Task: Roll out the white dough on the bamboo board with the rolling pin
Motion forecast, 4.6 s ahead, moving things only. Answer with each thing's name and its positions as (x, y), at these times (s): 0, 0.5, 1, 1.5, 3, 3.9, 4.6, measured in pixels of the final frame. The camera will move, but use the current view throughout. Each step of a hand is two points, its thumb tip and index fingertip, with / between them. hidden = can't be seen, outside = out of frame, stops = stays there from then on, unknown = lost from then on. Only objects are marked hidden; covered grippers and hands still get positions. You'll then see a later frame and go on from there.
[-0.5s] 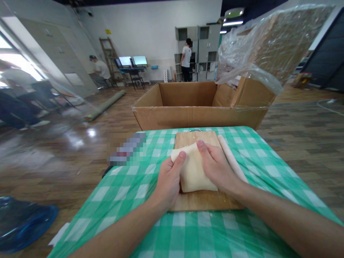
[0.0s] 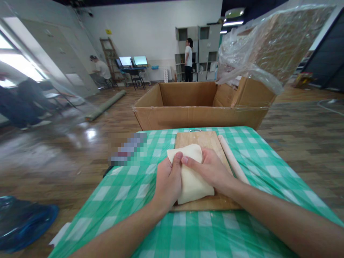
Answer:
left hand: (181, 152)/(186, 160) (182, 152)/(185, 155) (180, 150)/(184, 161) (190, 155)/(191, 155) (182, 151)/(185, 159) (182, 151)/(185, 160) (182, 149)/(183, 162)
right hand: (183, 158)/(182, 158) (186, 155)/(183, 160) (193, 147)/(190, 162) (186, 152)/(186, 158) (199, 142)/(195, 159) (189, 152)/(186, 159) (183, 161)/(180, 163)

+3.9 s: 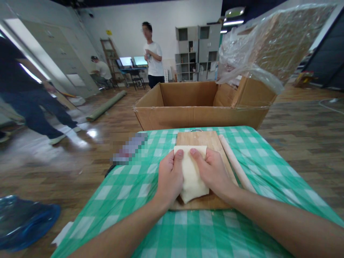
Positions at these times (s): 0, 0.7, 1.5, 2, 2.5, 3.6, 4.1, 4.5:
left hand: (183, 151)/(186, 160) (183, 148)/(184, 161) (178, 149)/(180, 165) (187, 152)/(189, 153) (187, 153)/(190, 162) (180, 148)/(184, 162) (179, 149)/(184, 155) (188, 153)/(190, 159)
right hand: (189, 151)/(187, 158) (184, 160)/(181, 162) (200, 143)/(197, 160) (192, 147)/(187, 154) (192, 151)/(192, 167) (201, 142)/(199, 161) (186, 154)/(185, 160) (190, 151)/(189, 163)

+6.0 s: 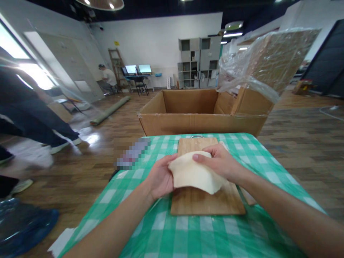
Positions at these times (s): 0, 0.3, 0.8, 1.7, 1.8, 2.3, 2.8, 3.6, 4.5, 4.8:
white dough sheet: (196, 171) (196, 173) (196, 172) (199, 177) (200, 177) stops
left hand: (181, 158)/(189, 159) (185, 156)/(188, 153) (191, 163)/(191, 157) (195, 156)/(193, 158) (196, 155)/(194, 158) (193, 158)/(195, 159) (190, 163)/(193, 167) (199, 176)/(201, 160) (197, 179)/(198, 161) (193, 159)/(194, 155)
right hand: (193, 157)/(197, 166) (192, 162)/(195, 168) (195, 160)/(195, 160) (200, 152)/(202, 158) (202, 154)/(202, 158) (205, 156)/(200, 160) (210, 166)/(203, 167) (200, 178)/(194, 164) (205, 161)/(205, 158) (203, 158)/(205, 159)

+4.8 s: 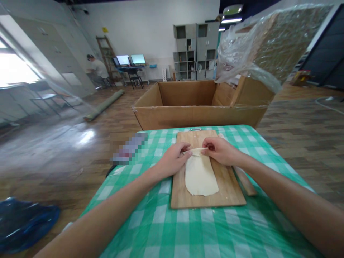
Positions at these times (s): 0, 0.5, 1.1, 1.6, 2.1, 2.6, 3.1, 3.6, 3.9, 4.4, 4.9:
white dough sheet: (200, 172) (203, 170) (201, 166) (201, 171) (202, 166) (203, 156) (205, 153) (204, 158) (205, 155) (198, 161) (199, 163)
left hand: (192, 152)/(193, 148) (199, 149)/(198, 153) (197, 146)/(196, 150) (201, 149)/(199, 152) (198, 146)/(197, 149) (201, 155)/(200, 150) (197, 154)/(197, 153) (198, 144)/(198, 143) (195, 142)/(195, 142) (194, 144)/(192, 150) (195, 145)/(195, 147)
right hand: (202, 151)/(204, 152) (201, 148)/(204, 152) (203, 147)/(206, 155) (199, 149)/(201, 153) (203, 148)/(204, 151) (207, 141)/(209, 139) (209, 143)/(213, 143) (201, 147)/(202, 146) (206, 145)/(206, 143) (202, 147)/(202, 150) (201, 146)/(199, 148)

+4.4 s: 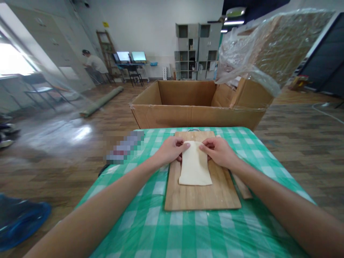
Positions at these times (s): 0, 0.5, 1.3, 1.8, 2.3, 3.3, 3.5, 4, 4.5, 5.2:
white dough sheet: (195, 163) (195, 165) (195, 167) (195, 166) (195, 167) (196, 167) (196, 168) (195, 167) (195, 167) (195, 171)
left hand: (191, 146)/(189, 151) (192, 146)/(192, 149) (186, 152)/(192, 154) (181, 149)/(189, 148) unknown
right hand: (199, 148)/(200, 152) (198, 147)/(196, 149) (203, 153)/(192, 151) (202, 155)/(192, 153) (205, 154)/(195, 153) (205, 153)/(198, 150) (203, 157)/(194, 149) (203, 159)/(200, 148) (202, 149)/(201, 153) (194, 153)/(198, 155)

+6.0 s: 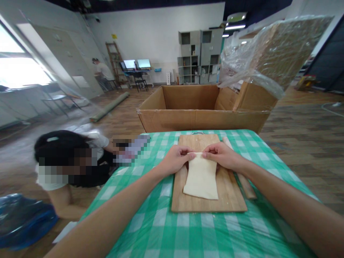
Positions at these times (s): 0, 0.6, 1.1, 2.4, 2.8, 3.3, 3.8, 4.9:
white dough sheet: (201, 176) (202, 170) (201, 168) (204, 174) (210, 176) (213, 176) (209, 163) (206, 170)
wooden rolling pin: (238, 165) (238, 165) (238, 165) (222, 147) (214, 151) (214, 148) (231, 142) (203, 159)
left hand: (197, 156)/(197, 158) (194, 152)/(194, 153) (192, 151)/(193, 150) (186, 170)/(187, 155) (190, 169)/(193, 160) (204, 155)/(196, 145) (199, 158)/(197, 153) (196, 153)/(193, 151)
right hand: (201, 157)/(203, 160) (207, 153)/(209, 157) (206, 151)/(206, 153) (213, 148)/(217, 149) (207, 159)/(211, 156) (206, 162)/(208, 155) (215, 150)/(225, 147) (209, 147)/(209, 151)

